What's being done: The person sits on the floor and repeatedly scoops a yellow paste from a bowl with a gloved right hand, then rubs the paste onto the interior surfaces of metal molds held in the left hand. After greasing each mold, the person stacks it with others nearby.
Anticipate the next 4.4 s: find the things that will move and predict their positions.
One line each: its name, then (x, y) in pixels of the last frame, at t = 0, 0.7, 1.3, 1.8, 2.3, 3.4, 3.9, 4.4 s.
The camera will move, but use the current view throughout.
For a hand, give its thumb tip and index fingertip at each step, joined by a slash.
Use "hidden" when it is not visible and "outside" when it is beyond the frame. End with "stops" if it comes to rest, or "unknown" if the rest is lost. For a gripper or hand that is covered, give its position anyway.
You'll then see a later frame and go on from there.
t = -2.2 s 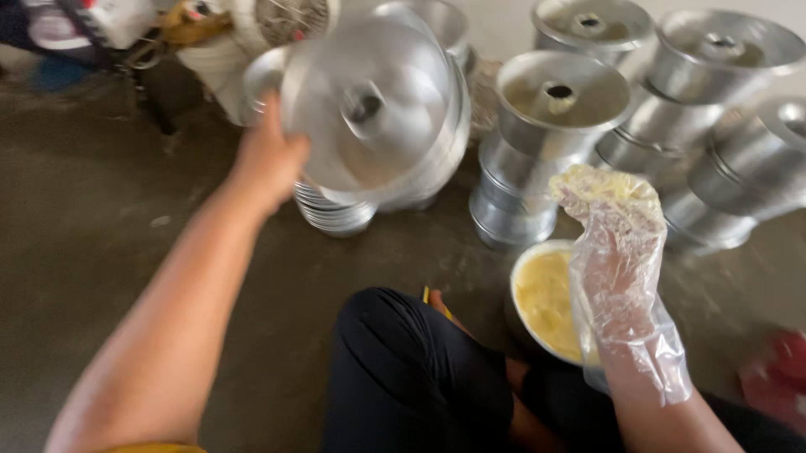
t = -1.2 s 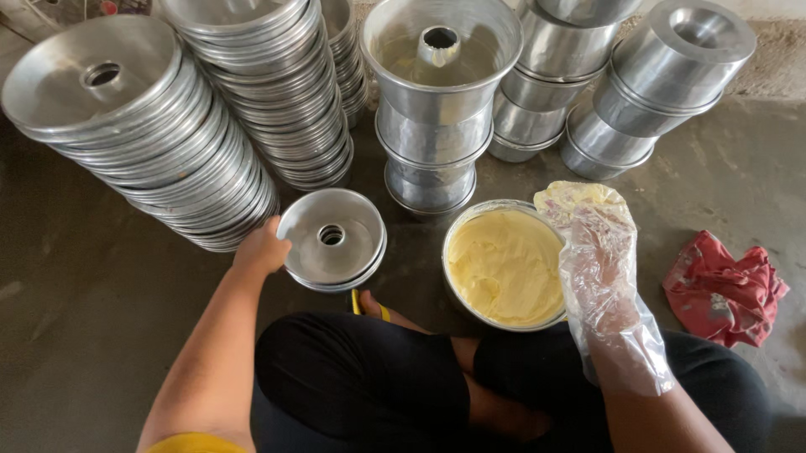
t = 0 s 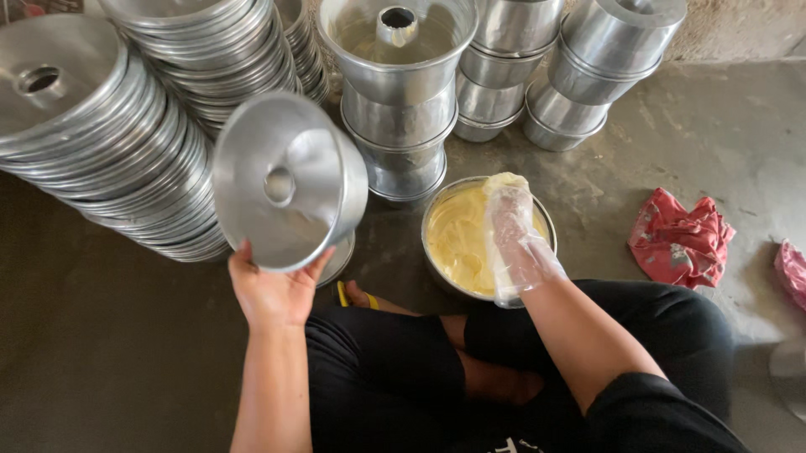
round metal tube mold: (288, 184) (321, 198) (320, 186) (323, 189) (321, 184) (381, 224) (382, 223) (401, 234)
left hand: (242, 241)/(277, 210) (269, 249)/(295, 220) (268, 237)/(293, 212) (268, 238)/(292, 213) (258, 237)/(285, 207) (311, 235)/(350, 213) (341, 249)/(361, 234) (341, 229)/(374, 215)
right hand: (487, 181)/(483, 180) (493, 196)/(491, 193) (468, 230)/(465, 223) (486, 215)/(483, 207) (472, 223)/(470, 217) (436, 223)/(434, 232) (402, 259)/(387, 259) (448, 189)/(433, 181)

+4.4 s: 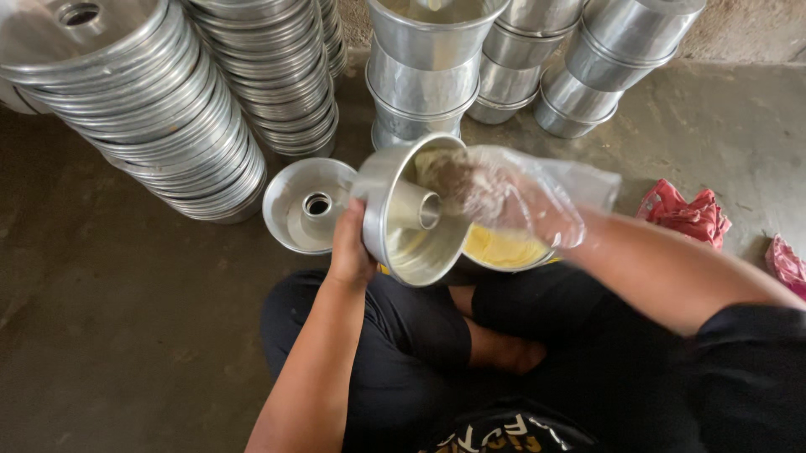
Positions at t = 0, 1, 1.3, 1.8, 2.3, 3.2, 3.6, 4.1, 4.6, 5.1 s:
round metal tube mold: (411, 209) (415, 197) (398, 206) (414, 224) (401, 203) (424, 215) (428, 229) (408, 199) (412, 218) (422, 222)
left hand: (352, 199)/(384, 190) (405, 230)/(402, 212) (345, 213)/(369, 200) (348, 210)/(380, 197) (328, 201)/(370, 185) (412, 243)/(415, 217) (403, 222)/(415, 223) (325, 211)/(367, 189) (335, 191)/(381, 186) (347, 211)/(390, 198)
right hand: (460, 167)/(446, 157) (460, 208)/(446, 196) (436, 222)/(420, 214) (444, 206)/(431, 191) (414, 210)/(400, 194) (412, 204)/(394, 201) (418, 241)/(405, 242) (494, 205)/(473, 198) (458, 215)/(438, 210) (463, 197)/(446, 187)

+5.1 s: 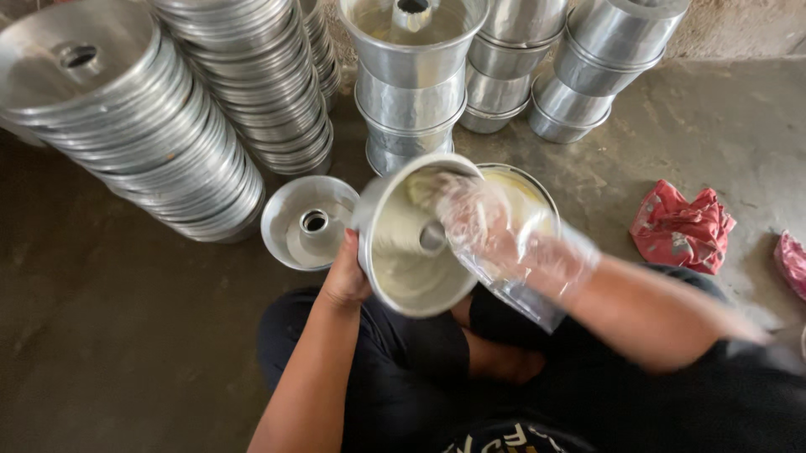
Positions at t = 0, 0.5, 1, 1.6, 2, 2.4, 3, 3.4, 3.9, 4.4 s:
round metal tube mold: (419, 234) (408, 205) (501, 166) outside outside outside stops
round metal tube mold: (310, 221) (310, 221) (310, 221) (310, 221) (310, 221) (310, 221) (310, 221) (310, 221) (308, 229) (371, 203)
left hand: (347, 226)/(389, 212) (407, 258)/(404, 234) (462, 220)/(468, 196) (666, 80)/(647, 51) (629, 112)/(634, 85) (553, 159)/(566, 136) (309, 245)/(293, 236) (299, 242)/(273, 226) (268, 253)/(262, 256) (328, 241)/(299, 224)
right hand: (458, 208)/(442, 198) (467, 239)/(447, 234) (545, 197)/(524, 190) outside outside outside (480, 116)/(459, 112) (403, 211)/(387, 209) (461, 199)/(445, 194) (493, 204)/(481, 190)

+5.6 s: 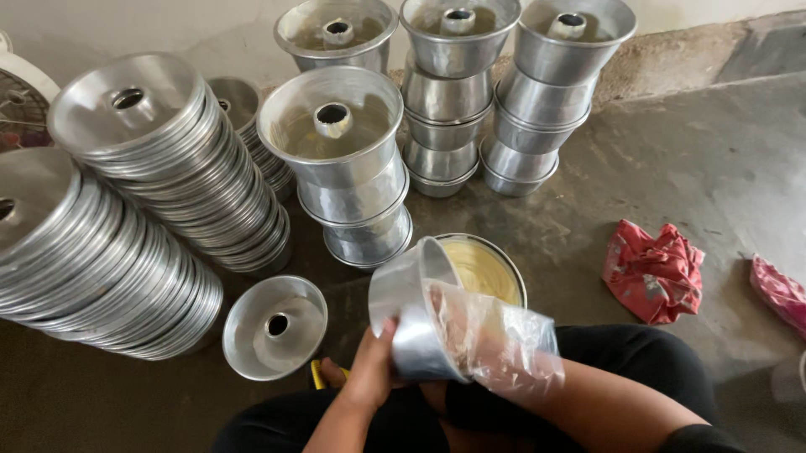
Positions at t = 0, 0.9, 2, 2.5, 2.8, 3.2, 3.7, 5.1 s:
round metal tube mold: (418, 311) (370, 292) (353, 288) (356, 300) (338, 305) (355, 301) (383, 307) (401, 312)
left hand: (390, 318)/(403, 309) (361, 340)/(359, 313) (275, 310)/(315, 271) (285, 311)/(324, 277) (313, 321)/(331, 299) (318, 305)/(343, 297) (332, 289)/(361, 277) (351, 306)/(384, 291)
right hand: (442, 318)/(424, 317) (462, 267)/(450, 263) (433, 313)/(414, 310) (426, 283)/(407, 284) (396, 305)/(377, 306) (409, 330)/(393, 332) (435, 281)/(419, 281) (427, 283)/(410, 280)

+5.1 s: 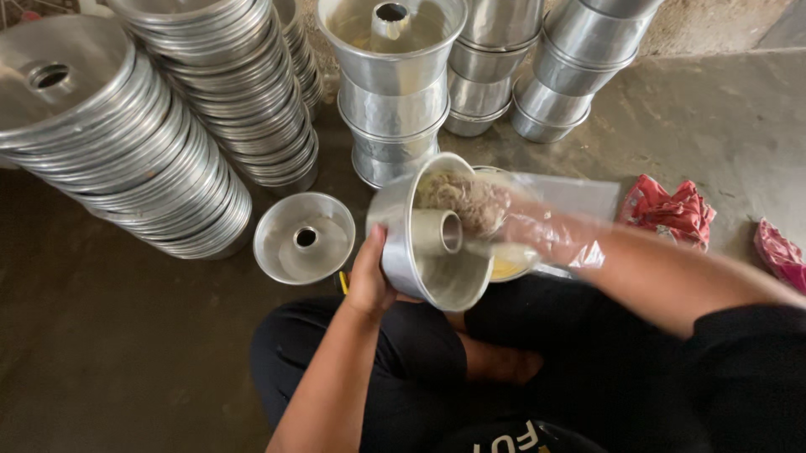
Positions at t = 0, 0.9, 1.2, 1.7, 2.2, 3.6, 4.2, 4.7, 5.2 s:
round metal tube mold: (431, 233) (426, 229) (466, 250) (460, 241) (448, 237) (397, 220) (435, 192) (569, 156) (555, 177)
left hand: (375, 229)/(404, 221) (368, 228)/(400, 222) (449, 295)/(448, 263) (449, 284)/(443, 253) (413, 255)/(422, 247) (338, 239)/(363, 220) (397, 237)/(413, 220) (531, 185)/(516, 168) (469, 222)/(467, 208)
right hand: (454, 212)/(435, 209) (445, 250)/(431, 236) (472, 221)/(451, 210) (452, 242)/(439, 238) (436, 237)/(427, 231) (434, 268)/(419, 265) (480, 227)/(467, 220) (565, 176)/(559, 171) (554, 199)/(553, 195)

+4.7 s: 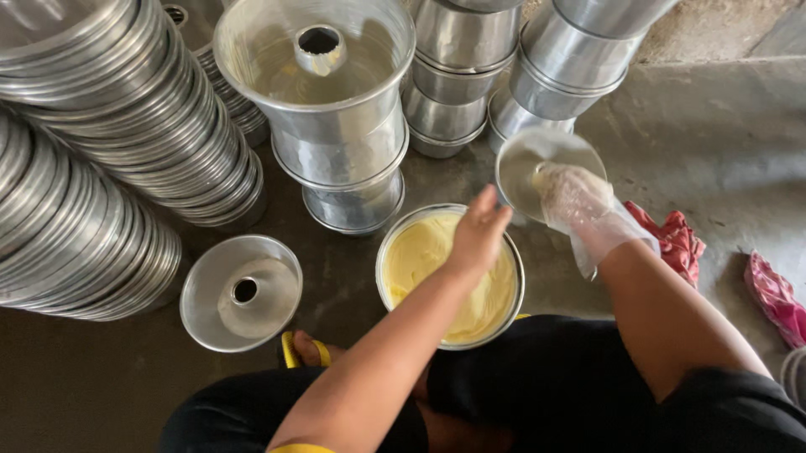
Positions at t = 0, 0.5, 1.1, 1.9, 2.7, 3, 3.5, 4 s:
round metal tube mold: (549, 176) (536, 194) stops
round metal tube mold: (242, 292) (242, 292) (242, 292) (229, 291) (218, 289) (288, 289) (330, 320) (308, 320)
left hand: (508, 209)/(493, 187) (437, 262)/(436, 241) (220, 299)/(198, 300) (214, 299)/(215, 297) (198, 288)/(208, 267) (295, 290)/(253, 262) (359, 322)/(327, 279) (296, 305)/(310, 280)
right hand: (546, 193)/(539, 187) (534, 214)/(534, 209) (416, 250)/(409, 245) (392, 256)/(382, 251) (440, 261)/(427, 251) (498, 198)/(482, 185) (376, 305)/(357, 288) (357, 317)/(341, 310)

